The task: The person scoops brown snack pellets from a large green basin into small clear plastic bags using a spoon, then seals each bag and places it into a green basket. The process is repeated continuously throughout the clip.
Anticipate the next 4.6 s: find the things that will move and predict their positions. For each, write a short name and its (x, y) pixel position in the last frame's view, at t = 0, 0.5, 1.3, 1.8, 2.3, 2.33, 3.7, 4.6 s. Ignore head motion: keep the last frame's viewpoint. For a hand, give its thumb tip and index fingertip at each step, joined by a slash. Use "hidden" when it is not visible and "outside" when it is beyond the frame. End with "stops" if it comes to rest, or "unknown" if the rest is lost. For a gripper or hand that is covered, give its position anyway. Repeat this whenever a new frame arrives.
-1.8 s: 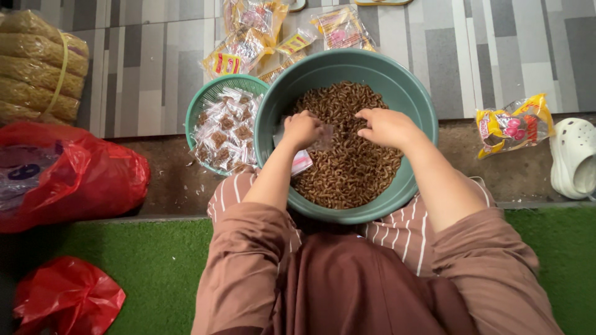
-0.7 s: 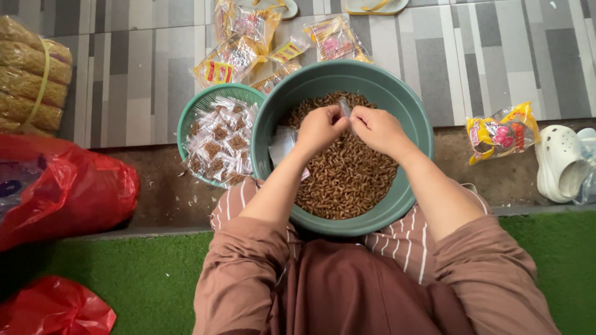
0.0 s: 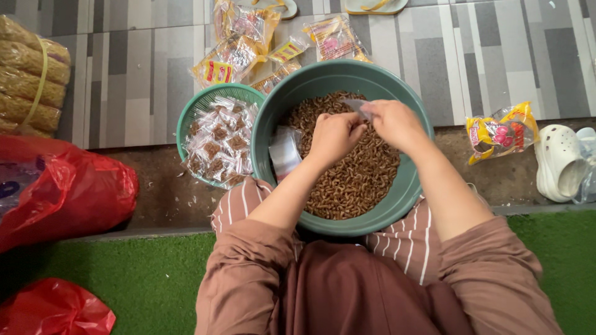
metal spoon: hidden hidden (417, 155) (373, 147) (363, 140) (364, 138) (386, 133) hidden
small clear zip bag: (359, 108) (351, 115) (332, 105) (332, 105) (327, 107) (327, 108) (334, 130) (337, 106)
left hand: (364, 129)/(360, 127) (351, 127)/(346, 110) (339, 116)/(328, 98) (337, 117)/(326, 99) (332, 120)/(321, 102) (331, 121)/(321, 103) (329, 127)/(346, 97) (351, 120)/(332, 78)
right hand: (373, 115)/(360, 106) (363, 117)/(361, 115) (395, 154)/(397, 154) (383, 151)/(371, 146) (378, 143)/(365, 140) (378, 141)/(366, 138) (410, 126)/(405, 129) (369, 99)/(370, 83)

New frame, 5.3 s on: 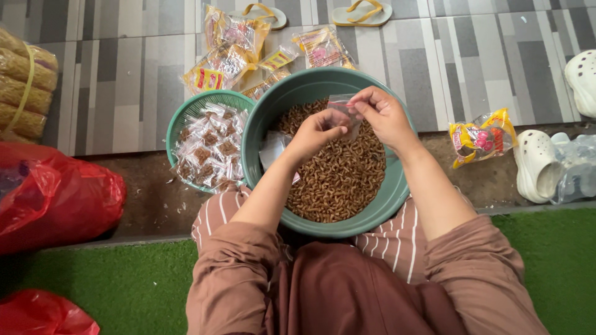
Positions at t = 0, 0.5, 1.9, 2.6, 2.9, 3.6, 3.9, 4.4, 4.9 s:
small clear zip bag: (344, 114) (335, 113) (314, 116) hidden hidden hidden hidden hidden hidden
small clear zip bag: hidden hidden hidden hidden hidden (297, 156) (323, 142) (343, 115) (339, 110)
left hand: (345, 131)/(347, 124) (323, 113)/(323, 113) (302, 102)/(301, 102) (283, 139)/(286, 134) (291, 159)/(291, 159) (300, 154)/(298, 149) (320, 138)/(321, 133) (345, 128)/(334, 130) (345, 121)/(338, 122)
right hand: (357, 103)/(354, 103) (348, 110)/(351, 105) (338, 119)/(342, 92) (336, 133)/(331, 116) (336, 158)/(330, 145) (335, 161)/(330, 146) (330, 150)/(329, 145) (343, 133)/(347, 133) (350, 115)/(353, 118)

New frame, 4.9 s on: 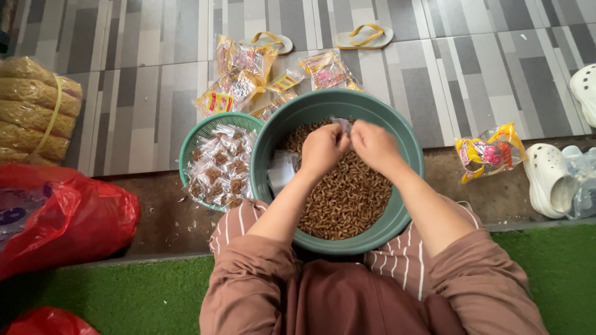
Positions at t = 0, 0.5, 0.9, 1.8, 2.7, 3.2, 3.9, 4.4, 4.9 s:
metal spoon: hidden hidden hidden hidden (347, 176) (353, 152) (357, 148) (362, 123) (347, 170)
small clear zip bag: (342, 126) (338, 123) (349, 142) (307, 116) (311, 118) (309, 122) (344, 149) (329, 125) (292, 128)
left hand: (348, 136)/(341, 137) (354, 143)/(347, 144) (348, 150)/(351, 128) (321, 122)/(313, 119) (325, 123)/(318, 118) (319, 133)/(310, 127) (350, 155)/(341, 138) (339, 130)/(325, 125) (296, 128)/(288, 106)
right hand: (353, 131)/(356, 133) (354, 132)/(343, 124) (349, 148)/(345, 143) (386, 174)/(389, 173) (359, 176)/(345, 176) (367, 152)/(357, 151) (370, 148)/(365, 148) (389, 126)/(382, 125) (357, 173)/(353, 172)

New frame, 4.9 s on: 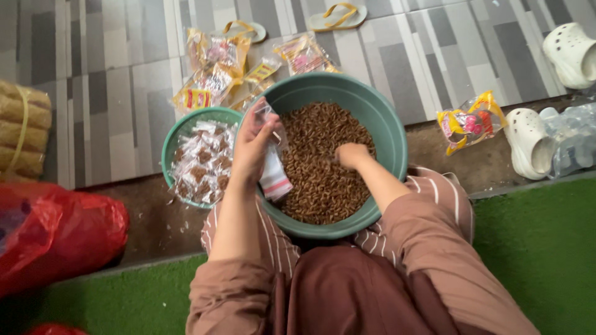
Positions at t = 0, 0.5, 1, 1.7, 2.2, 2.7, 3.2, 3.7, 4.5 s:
metal spoon: (333, 159) (337, 129) (359, 125) (367, 118) (348, 128) (360, 128) (369, 151) (372, 151) (379, 152)
small clear zip bag: (269, 123) (295, 123) (308, 129) (318, 135) (324, 137) (299, 123) (278, 114) (296, 116) (332, 115)
left hand: (273, 123)/(263, 100) (307, 125)/(291, 106) (322, 136)/(307, 120) (327, 148)/(317, 130) (332, 153)/(322, 131) (294, 113)/(295, 92) (253, 102)/(282, 76) (306, 130)/(308, 93) (328, 140)/(334, 129)
right hand: (343, 162)/(339, 161) (355, 132)/(348, 129) (382, 126)/(376, 123) (393, 121)/(387, 116) (376, 127)/(369, 123) (386, 131)/(378, 127) (385, 141)/(385, 141) (372, 148)/(374, 146) (352, 102)/(351, 100)

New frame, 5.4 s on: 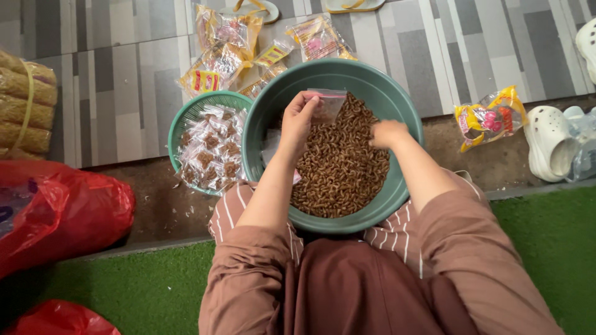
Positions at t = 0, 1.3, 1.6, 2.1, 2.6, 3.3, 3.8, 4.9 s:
metal spoon: hidden (342, 143) (345, 143) (364, 101) (361, 114) (353, 114) (376, 123) hidden
small clear zip bag: (327, 105) (328, 101) (330, 101) (330, 110) (331, 117) (339, 117) stops
left hand: (315, 99)/(319, 99) (320, 97)/(315, 76) (321, 102)/(312, 90) (323, 105)/(319, 107) (325, 110)/(320, 110) (339, 128)/(336, 115) (334, 110)/(337, 108) (329, 107)/(332, 108)
right hand: (371, 143)/(375, 133) (363, 145)/(355, 142) (363, 145)/(358, 143) (386, 109)/(381, 105) (393, 119)/(387, 114) (378, 117)/(370, 110) (403, 121)/(395, 119) (351, 115)/(347, 109)

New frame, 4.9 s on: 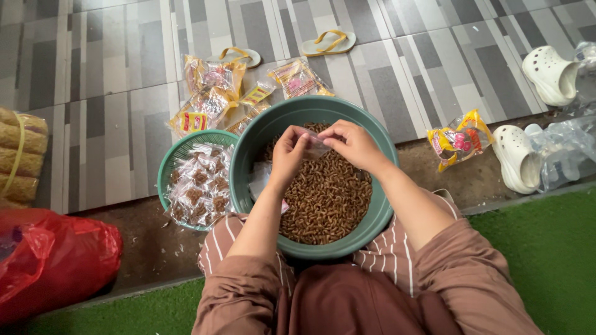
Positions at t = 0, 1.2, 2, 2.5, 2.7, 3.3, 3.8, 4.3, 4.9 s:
small clear zip bag: hidden hidden hidden hidden hidden hidden hidden (269, 169) (303, 155)
left hand: (306, 136)/(308, 137) (317, 139)/(316, 139) (304, 131)/(302, 132) (313, 138)/(321, 137) (301, 131)/(309, 135) (240, 142)/(221, 126) (287, 176)/(287, 175) (283, 183)/(286, 182) (309, 161)/(303, 156)
right hand: (326, 142)/(322, 137) (323, 138)/(315, 124) (333, 133)/(331, 110) (339, 124)/(340, 103) (335, 131)/(335, 102) (338, 141)/(331, 111) (340, 175)/(331, 156) (336, 173)/(329, 156) (320, 168)/(314, 147)

